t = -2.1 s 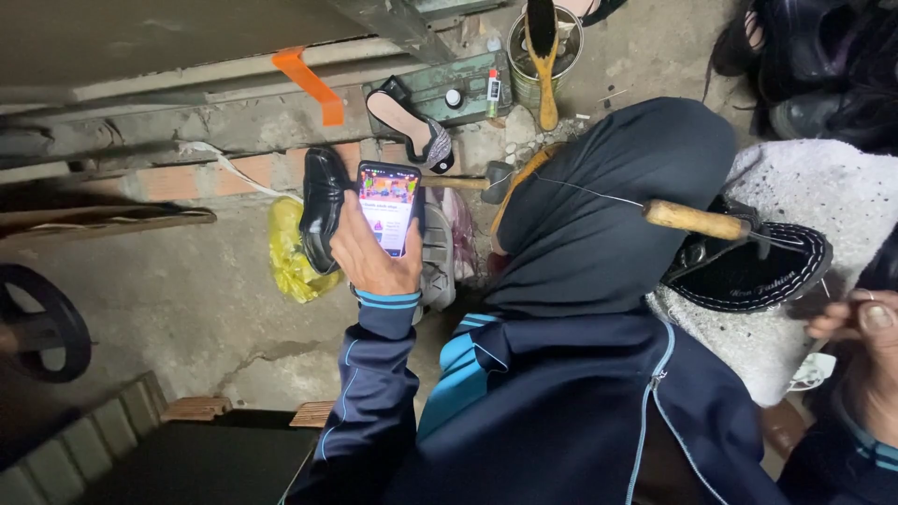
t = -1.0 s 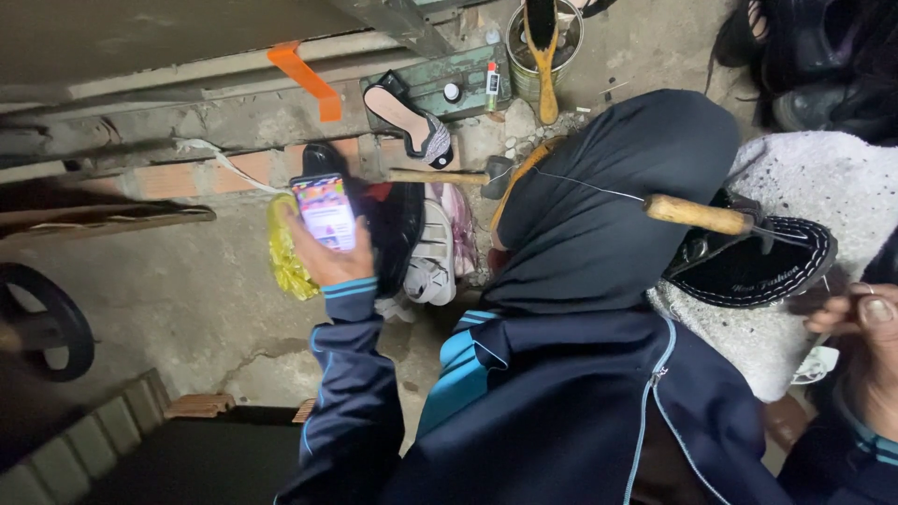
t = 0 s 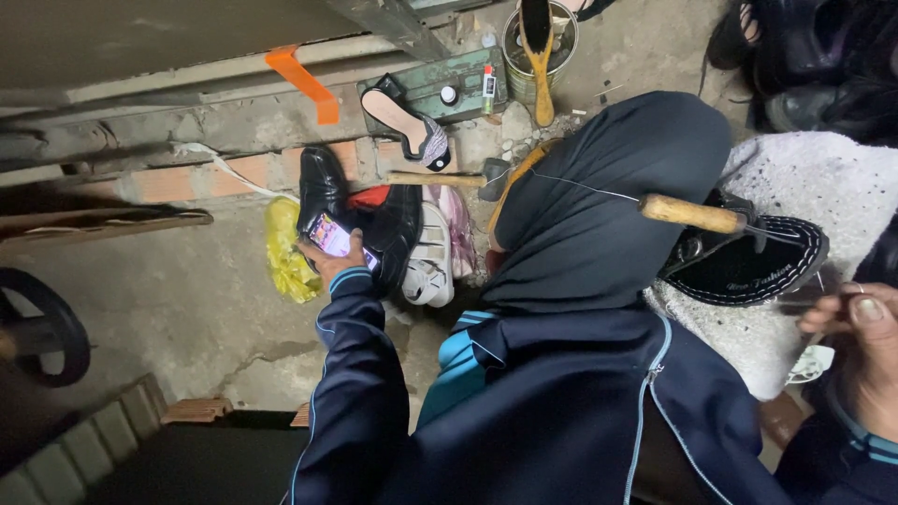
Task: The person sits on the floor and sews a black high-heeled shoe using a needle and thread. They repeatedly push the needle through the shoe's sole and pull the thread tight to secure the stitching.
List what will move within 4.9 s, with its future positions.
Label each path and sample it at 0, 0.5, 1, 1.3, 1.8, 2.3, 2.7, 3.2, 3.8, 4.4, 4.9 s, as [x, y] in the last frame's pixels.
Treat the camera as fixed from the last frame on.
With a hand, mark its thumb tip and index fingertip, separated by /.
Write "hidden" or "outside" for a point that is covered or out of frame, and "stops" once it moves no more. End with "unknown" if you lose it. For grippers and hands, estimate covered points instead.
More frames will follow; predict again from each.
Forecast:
black sandal with white stitching: [741, 258] [741, 258] [741, 258] [752, 256] [796, 264] [771, 258] [771, 258] [777, 256] [760, 258] [779, 265] [762, 260]
wooden-handled stitching awl: [692, 213] [692, 213] [727, 219] [728, 221] [668, 218] [611, 231] [627, 231] [677, 259] [720, 212] [727, 256] [343, 175]
white sewing thread: [589, 187] [598, 194] [757, 235] [787, 244] [843, 261] [736, 222] [768, 235] [693, 210] [813, 236] [699, 206] [499, 185]
left hand: [356, 234]/[294, 244] [360, 231]/[307, 222] [784, 262]/[798, 227] [801, 250]/[783, 232] [715, 245]/[689, 226] [669, 246]/[636, 248] [684, 243]/[692, 208] [734, 274]/[716, 282] [796, 207]/[774, 221] [786, 258]/[801, 261] [365, 172]/[348, 183]
right hand: [860, 299]/[846, 289] [840, 296]/[842, 281] [833, 271]/[828, 243] [816, 268]/[822, 233] [853, 283]/[882, 229] [863, 316]/[844, 292] [816, 326]/[886, 252] [803, 278]/[829, 238] [802, 271]/[812, 234] [823, 276]/[832, 241] [797, 274]/[822, 241]

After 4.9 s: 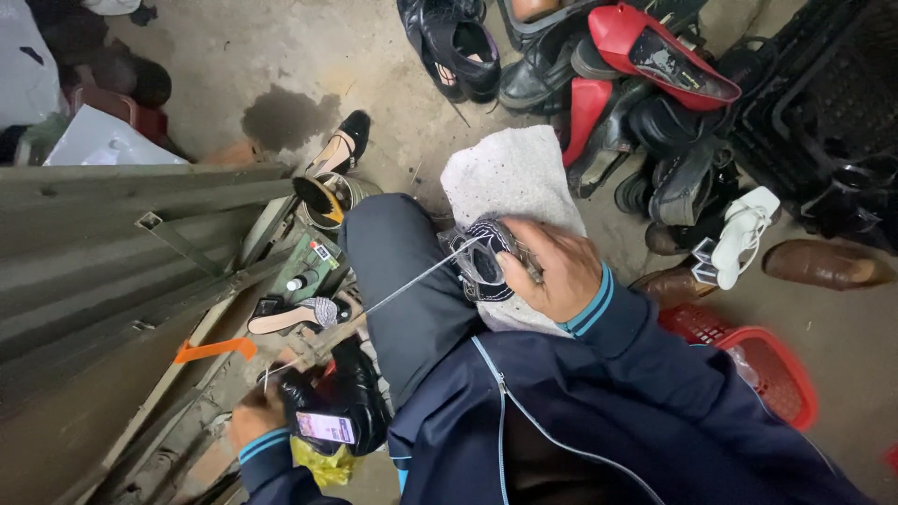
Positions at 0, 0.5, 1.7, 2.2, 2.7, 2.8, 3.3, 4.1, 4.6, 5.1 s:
black sandal with white stitching: [488, 260] [478, 270] [478, 269] [492, 270] [547, 293] [547, 297] [551, 370] [456, 273] [475, 207] [485, 198]
wooden-handled stitching awl: [267, 390] [436, 299] [451, 301] [480, 318] [498, 385] [500, 392] [480, 413] [375, 321] [380, 238] [462, 181]
white sewing thread: [386, 300] [463, 265] [387, 310] [396, 322] [399, 409] [392, 428] [520, 363] [420, 264] [438, 219] [402, 174]
left hand: [275, 378]/[276, 391] [453, 281]/[441, 252] [464, 290]/[474, 270] [493, 308]/[506, 283] [507, 386]/[515, 365] [505, 396]/[515, 375] [492, 414]/[500, 392] [385, 312]/[385, 294] [388, 256]/[378, 227] [461, 200]/[467, 170]
right hand: [504, 257]/[505, 220] [501, 266]/[509, 246] [478, 313]/[518, 294] [509, 288]/[541, 303] [601, 309]/[595, 310] [606, 321]/[601, 321] [604, 401]/[645, 421] [470, 278]/[493, 282] [504, 197]/[517, 194] [500, 183]/[510, 181]

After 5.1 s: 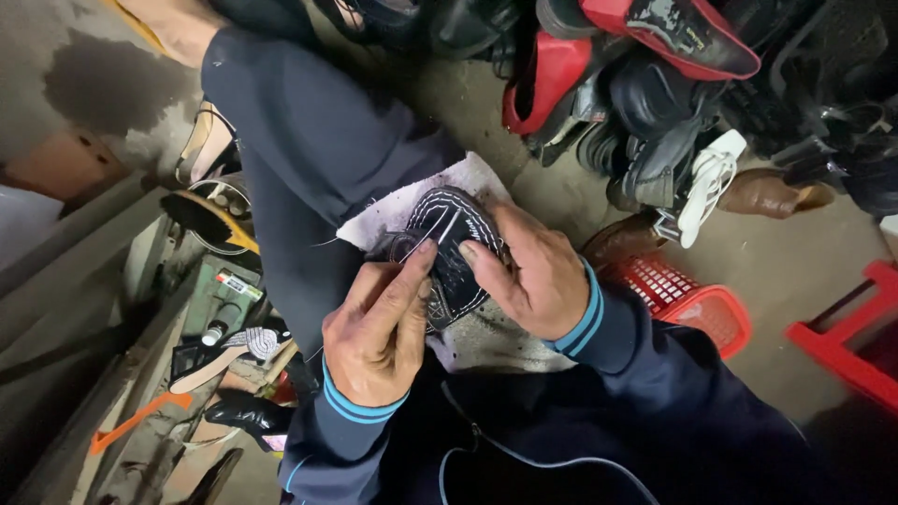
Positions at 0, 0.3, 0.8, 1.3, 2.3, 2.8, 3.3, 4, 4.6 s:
black sandal with white stitching: [449, 255] [453, 262] [453, 269] [456, 270] [436, 310] [438, 317] [397, 327] [377, 346] [396, 362]
wooden-handled stitching awl: [418, 260] [423, 266] [422, 274] [422, 275] [391, 328] [396, 325] [332, 348] [296, 360] [311, 320]
white sewing thread: [326, 241] [333, 250] [333, 250] [333, 250] [333, 250] [333, 250] [333, 250] [364, 309] [353, 353]
left hand: [420, 283]/[424, 248] [422, 289]/[428, 255] [422, 298]/[429, 262] [414, 303]/[432, 264] [390, 345]/[402, 313] [390, 344]/[407, 314] [323, 359]/[364, 332] [308, 356]/[312, 334] [322, 309]/[326, 296]
right hand: [470, 249]/[480, 233] [475, 253]/[482, 237] [467, 263]/[482, 213] [469, 262]/[483, 212] [441, 295]/[466, 270] [450, 291]/[464, 278] [401, 334]/[421, 308] [432, 300]/[429, 294] [393, 334]/[384, 328]

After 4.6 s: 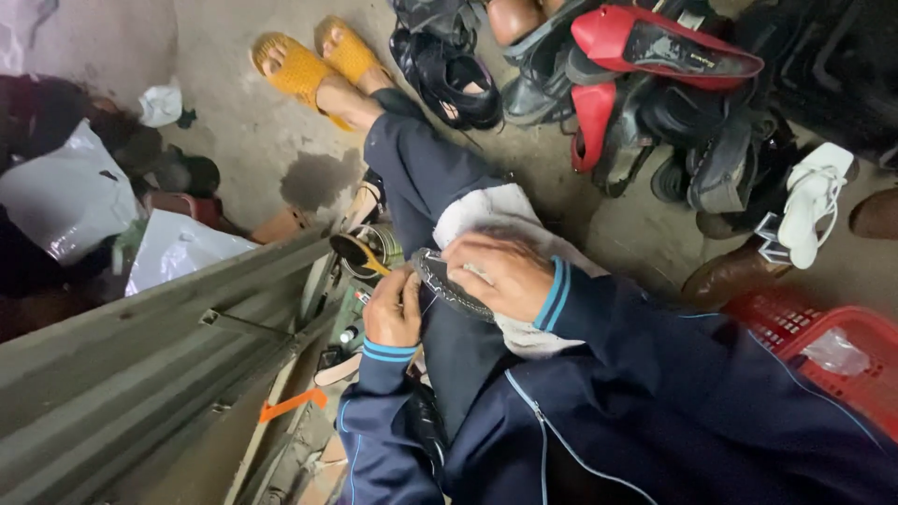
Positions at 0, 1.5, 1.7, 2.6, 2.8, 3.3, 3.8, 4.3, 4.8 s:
black sandal with white stitching: [449, 285] [460, 287] [456, 292] [459, 274] [471, 275] [481, 278] stops
wooden-handled stitching awl: [404, 285] [383, 326] [407, 311] [442, 302] [443, 307] [433, 284] [417, 368] [379, 366] [428, 303]
white sewing thread: [428, 302] [433, 304] [429, 298] [446, 274] [453, 271] [455, 259] [445, 300] [438, 287] [446, 277]
left hand: [411, 276]/[415, 269] [391, 320]/[388, 345] [419, 295]/[426, 312] [452, 298]/[452, 306] [457, 292]/[456, 305] [438, 275]/[447, 267] [442, 358]/[442, 350] [384, 360]/[369, 349] [440, 290]/[447, 280]
right hand: [450, 273]/[445, 271] [476, 272]/[464, 263] [508, 300]/[513, 295] [460, 283]/[472, 268] [471, 267]/[480, 252] [479, 263]/[489, 251] [473, 272]/[483, 256] [469, 273]/[486, 267] [473, 275]/[492, 258]

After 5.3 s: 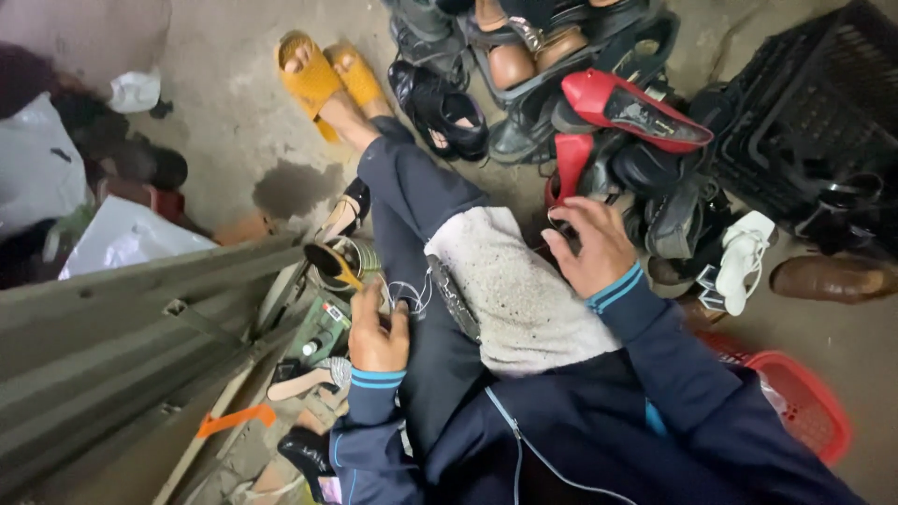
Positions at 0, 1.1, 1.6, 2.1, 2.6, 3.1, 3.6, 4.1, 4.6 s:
black sandal with white stitching: [453, 297] [451, 292] [463, 287] [470, 287] [500, 304] [493, 306] [487, 313] [488, 318] [472, 312]
wooden-handled stitching awl: [384, 304] [406, 299] [429, 293] [385, 316] [460, 310] [429, 312] [393, 353] [457, 321] [435, 303]
white sewing thread: [411, 295] [422, 291] [443, 280] [420, 303] [469, 336] [460, 319] [412, 295] stops
left hand: [404, 305]/[383, 283] [418, 282]/[431, 274] [437, 275]/[448, 263] [393, 328]/[389, 311] [457, 330]/[464, 297] [428, 335]/[423, 301] [392, 375]/[393, 343] [450, 343]/[457, 312] [423, 324]/[443, 297]
right hand: [549, 236]/[555, 215] [437, 308]/[463, 282] [463, 294]/[501, 293] [469, 279]/[493, 277] [515, 274]/[538, 282] [512, 280]/[537, 288] [500, 290]/[531, 300] [500, 304]/[530, 308] [467, 294]/[491, 292]

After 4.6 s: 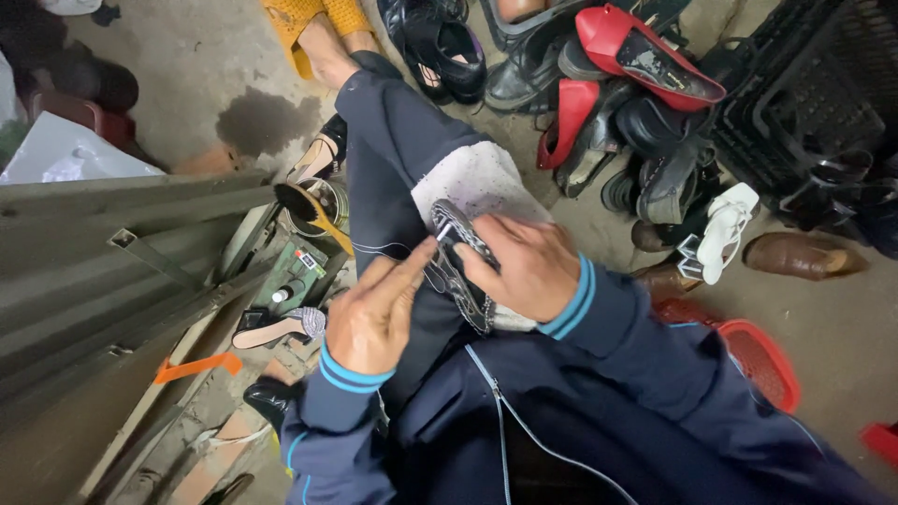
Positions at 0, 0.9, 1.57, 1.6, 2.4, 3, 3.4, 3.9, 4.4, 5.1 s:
black sandal with white stitching: [462, 267] [443, 234] [414, 266] [413, 265] [428, 259] [421, 254] [423, 259] [410, 247] [432, 251] [432, 261]
wooden-handled stitching awl: [425, 252] [394, 207] [355, 237] [355, 236] [372, 224] [353, 243] [343, 262] [365, 238] [371, 264] [342, 245]
white sewing thread: [386, 248] [386, 248] [399, 221] [398, 221] [399, 250] [395, 239] [381, 236] [397, 235] [406, 239] [389, 234]
left hand: [411, 274]/[434, 246] [396, 209]/[424, 198] [365, 237]/[375, 227] [365, 236]/[375, 227] [385, 218]/[392, 213] [387, 233]/[361, 247] [348, 241]/[368, 264] [387, 220]/[378, 207] [387, 239]/[391, 272] [364, 222]/[361, 234]
right hand: [459, 245]/[484, 245] [432, 214]/[451, 212] [462, 183]/[461, 171] [447, 192]/[441, 181] [427, 214]/[409, 197] [425, 201]/[404, 176] [441, 253]/[438, 255] [390, 252]/[389, 188] [423, 223]/[429, 193] [511, 191]/[519, 233]

